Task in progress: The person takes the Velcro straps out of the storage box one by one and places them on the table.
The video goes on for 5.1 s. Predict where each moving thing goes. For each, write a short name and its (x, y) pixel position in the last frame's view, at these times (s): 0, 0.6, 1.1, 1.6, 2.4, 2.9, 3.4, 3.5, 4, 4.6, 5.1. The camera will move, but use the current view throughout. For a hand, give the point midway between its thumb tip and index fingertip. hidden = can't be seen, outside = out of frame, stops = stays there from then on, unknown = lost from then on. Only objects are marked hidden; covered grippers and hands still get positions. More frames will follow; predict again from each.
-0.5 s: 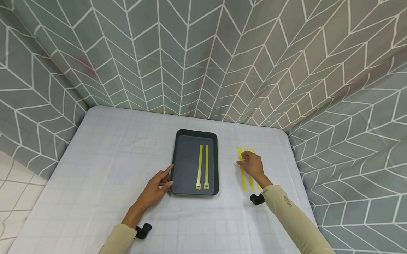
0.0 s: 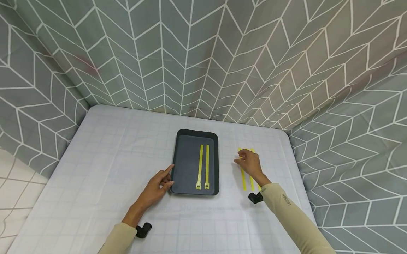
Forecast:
right hand: (236, 158) (229, 155) (221, 154) (217, 153) (209, 155) (202, 160) (198, 166) (198, 167) (196, 172) stops

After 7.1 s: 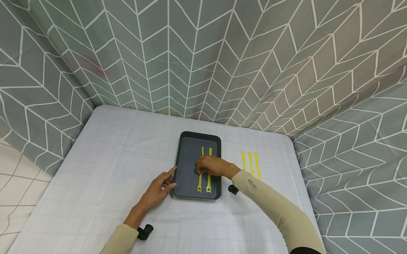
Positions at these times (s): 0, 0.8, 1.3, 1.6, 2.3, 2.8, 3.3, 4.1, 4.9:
yellow Velcro strap: (201, 169) (198, 168) (201, 163) (203, 161) (214, 156) (219, 157) (225, 158) (229, 161) (233, 167)
right hand: (199, 176) (195, 170) (196, 165) (199, 163) (209, 157) (214, 155) (221, 153) (228, 156) (234, 163)

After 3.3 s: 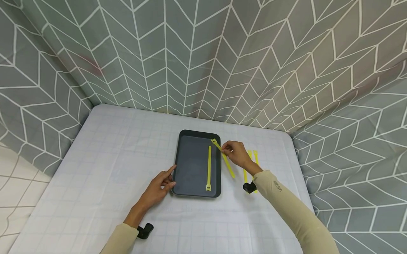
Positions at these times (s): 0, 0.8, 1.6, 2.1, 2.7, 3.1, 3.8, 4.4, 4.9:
yellow Velcro strap: (225, 156) (229, 159) (233, 165) (234, 169) stops
right hand: (220, 151) (227, 154) (233, 161) (235, 165) (236, 167) (237, 166) (237, 167) (236, 163) (233, 159)

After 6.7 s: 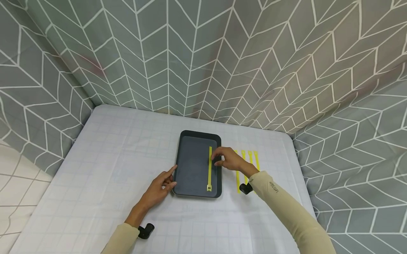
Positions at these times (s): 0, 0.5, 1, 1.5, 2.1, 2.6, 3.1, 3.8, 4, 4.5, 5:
yellow Velcro strap: (210, 169) (210, 169) (210, 169) (210, 169) (210, 168) (210, 168) (210, 170) (208, 169) (207, 165) (213, 154) (220, 153)
right hand: (212, 163) (208, 169) (206, 173) (206, 176) (207, 176) (208, 175) (209, 174) (206, 171) (204, 167) (208, 156) (215, 153)

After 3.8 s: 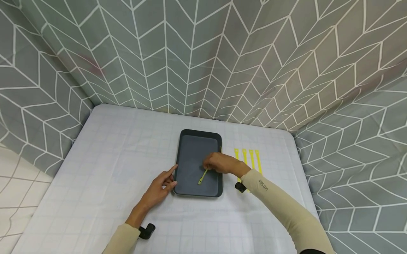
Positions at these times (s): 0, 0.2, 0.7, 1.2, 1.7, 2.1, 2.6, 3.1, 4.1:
yellow Velcro strap: (208, 168) (207, 164) (213, 153) (220, 152) (225, 151) (227, 153) (228, 161) (229, 167) hidden
right hand: (206, 170) (204, 167) (209, 155) (215, 152) (221, 148) (224, 148) (228, 156) (229, 162) unknown

